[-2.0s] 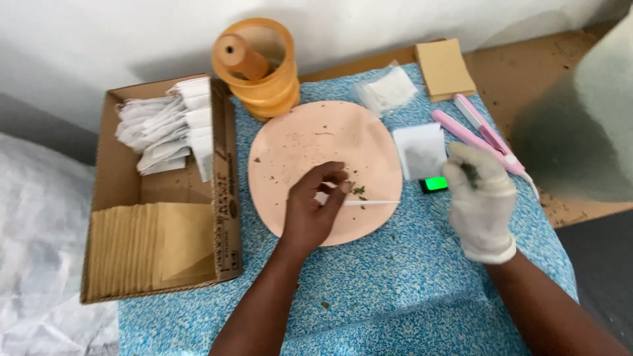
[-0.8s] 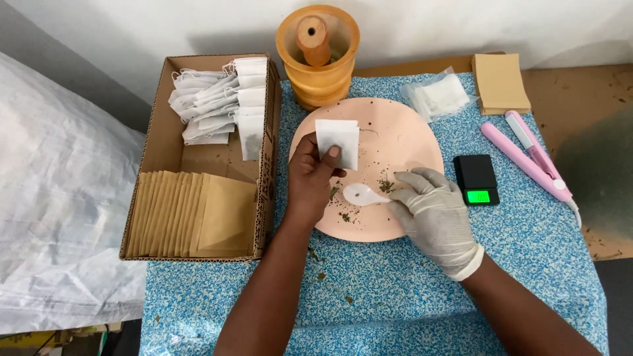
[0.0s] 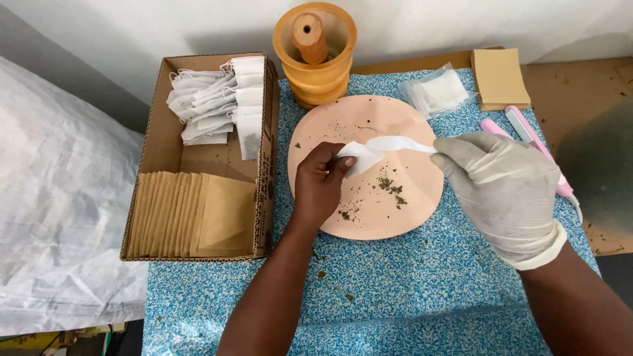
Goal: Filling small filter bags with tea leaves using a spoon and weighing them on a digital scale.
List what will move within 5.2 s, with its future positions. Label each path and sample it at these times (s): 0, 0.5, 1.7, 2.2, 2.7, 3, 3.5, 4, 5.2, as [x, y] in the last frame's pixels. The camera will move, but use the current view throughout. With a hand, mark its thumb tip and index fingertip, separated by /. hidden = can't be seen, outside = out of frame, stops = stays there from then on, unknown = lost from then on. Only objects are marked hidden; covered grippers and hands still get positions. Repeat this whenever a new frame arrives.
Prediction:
white filter tea bag: [359, 158] [370, 157] [378, 161] [376, 161] [378, 163] [376, 166] [375, 166] [375, 167] [370, 161]
white plastic spoon: [408, 145] [413, 151] [411, 162] [409, 166] [411, 163] [408, 170] [407, 169] [406, 171] [408, 165]
left hand: [349, 159]/[351, 151] [362, 170]/[355, 141] [362, 166]/[360, 151] [363, 167]/[361, 146] [364, 168]/[361, 146] [362, 166]/[362, 145] [360, 164]/[362, 151] [358, 160]/[362, 146] [353, 159]/[354, 143]
right hand: [438, 147]/[441, 146] [439, 161]/[439, 156] [422, 163]/[419, 157] [423, 171]/[418, 163] [423, 168]/[417, 158] [420, 177]/[413, 167] [419, 174]/[413, 166] [417, 176]/[410, 169] [427, 175]/[422, 162]

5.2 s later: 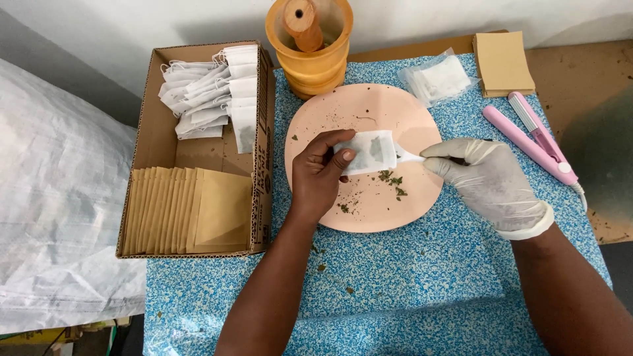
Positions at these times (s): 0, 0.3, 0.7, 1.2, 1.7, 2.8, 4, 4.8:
white filter tea bag: [367, 152] [363, 150] [360, 145] [346, 137] [342, 136] [355, 145] [345, 139] [345, 142]
white plastic spoon: [407, 156] [409, 153] [418, 149] [432, 140] [396, 172] [383, 179] stops
left hand: [349, 151]/[350, 134] [346, 148]/[345, 132] [344, 148]/[341, 131] [332, 142]/[323, 123] [327, 140]/[320, 122] [334, 146]/[332, 129] [327, 140]/[324, 122] [326, 142]/[324, 128]
right hand: [426, 166]/[421, 153] [428, 164]/[425, 152] [437, 160]/[433, 148] [454, 151]/[448, 141] [417, 176]/[416, 168] [373, 129]/[372, 108] [406, 186]/[404, 170] [407, 182]/[406, 179]

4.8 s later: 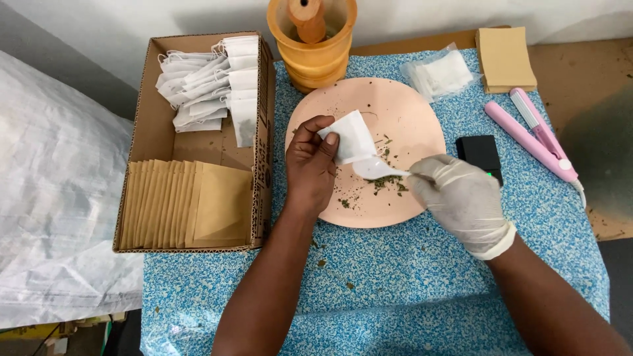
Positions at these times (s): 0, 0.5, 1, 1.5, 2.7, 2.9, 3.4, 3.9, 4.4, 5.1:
white filter tea bag: [348, 137] [350, 141] [350, 135] [345, 132] [357, 143] [364, 145] [365, 146] [363, 149] [360, 153] [396, 183]
left hand: [329, 137]/[328, 123] [332, 138]/[331, 124] [328, 138]/[327, 124] [321, 135]/[318, 121] [347, 142]/[353, 134] [348, 142]/[360, 137] [372, 160]/[366, 132] [379, 167]/[369, 128] [379, 168]/[373, 139] [402, 182]/[406, 174]
right hand: [410, 179]/[409, 176] [376, 159]/[375, 145] [402, 150]/[399, 145] [402, 150]/[399, 137] [376, 146]/[370, 107] [383, 140]/[372, 111] [381, 138]/[377, 110] [378, 144]/[372, 121] [375, 146]/[375, 121] [398, 199]/[410, 173]

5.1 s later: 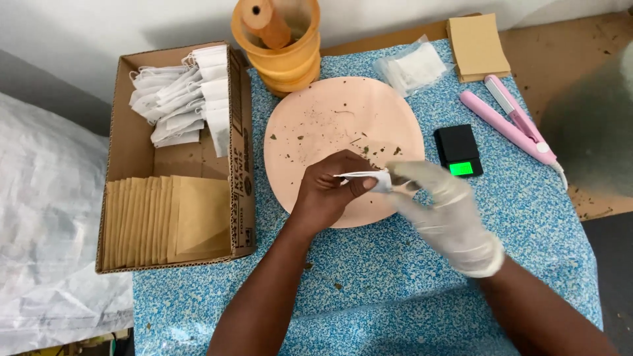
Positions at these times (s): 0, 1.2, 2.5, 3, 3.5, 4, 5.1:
white filter tea bag: [368, 180] [348, 156] [350, 156] [352, 157] [352, 158] [382, 175] [420, 158]
left hand: [374, 179]/[378, 170] [345, 150]/[350, 152] [350, 154]/[350, 152] [353, 155]/[351, 153] [352, 155]/[352, 153] [381, 169]/[379, 169] [384, 173]/[386, 161]
right hand: [372, 196]/[382, 169] [484, 145]/[467, 142] [519, 136]/[490, 153] [500, 148]/[481, 152] [488, 148]/[490, 126] [428, 179]/[423, 159] [437, 171]/[438, 159]

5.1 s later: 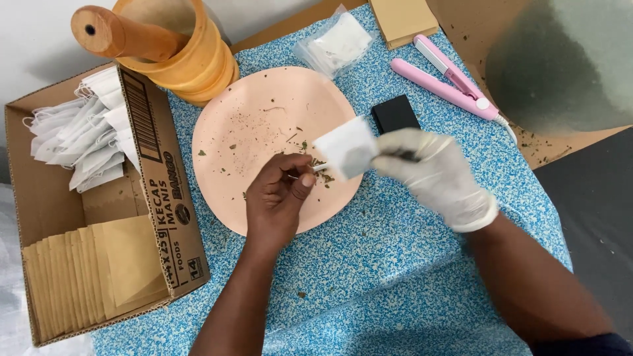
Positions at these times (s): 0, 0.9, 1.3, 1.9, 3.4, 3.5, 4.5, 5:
white filter tea bag: [347, 148] [397, 105] [398, 106] [398, 106] [398, 106] [398, 106] [358, 117] [257, 149]
left hand: [309, 175]/[310, 160] [303, 174]/[300, 159] [301, 173]/[299, 158] [301, 173]/[298, 158] [298, 173]/[296, 156] [299, 172]/[296, 157] [299, 176]/[288, 146] [248, 156]/[250, 148]
right hand: [366, 158]/[364, 146] [414, 124]/[417, 107] [428, 107]/[427, 95] [443, 98]/[435, 94] [417, 111]/[424, 94] [417, 111]/[424, 95] [384, 137]/[395, 106] [290, 168]/[298, 134]

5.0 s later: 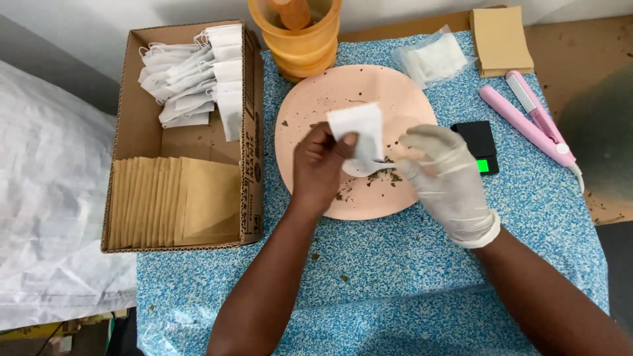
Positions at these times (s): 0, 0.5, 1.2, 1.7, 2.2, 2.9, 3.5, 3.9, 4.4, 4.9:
white filter tea bag: [357, 132] [343, 132] [357, 139] [361, 136] [374, 131] stops
white plastic spoon: [376, 167] [378, 163] [405, 113] [400, 123] [412, 126] stops
left hand: [350, 135]/[351, 130] [333, 127]/[336, 126] [341, 138]/[346, 136] [346, 138]/[345, 114] [353, 146]/[344, 121] [349, 143]/[344, 125] [349, 143]/[344, 124] [351, 144]/[346, 125] [348, 142]/[343, 124] [346, 141]/[341, 123]
right hand: [382, 157]/[398, 129] [395, 169]/[395, 164] [431, 113]/[436, 115] [474, 130]/[449, 133] [426, 139]/[436, 116] [428, 122]/[419, 120] [426, 127]/[417, 125] [430, 127]/[419, 127] [420, 132]/[412, 129] [424, 131]/[414, 129]

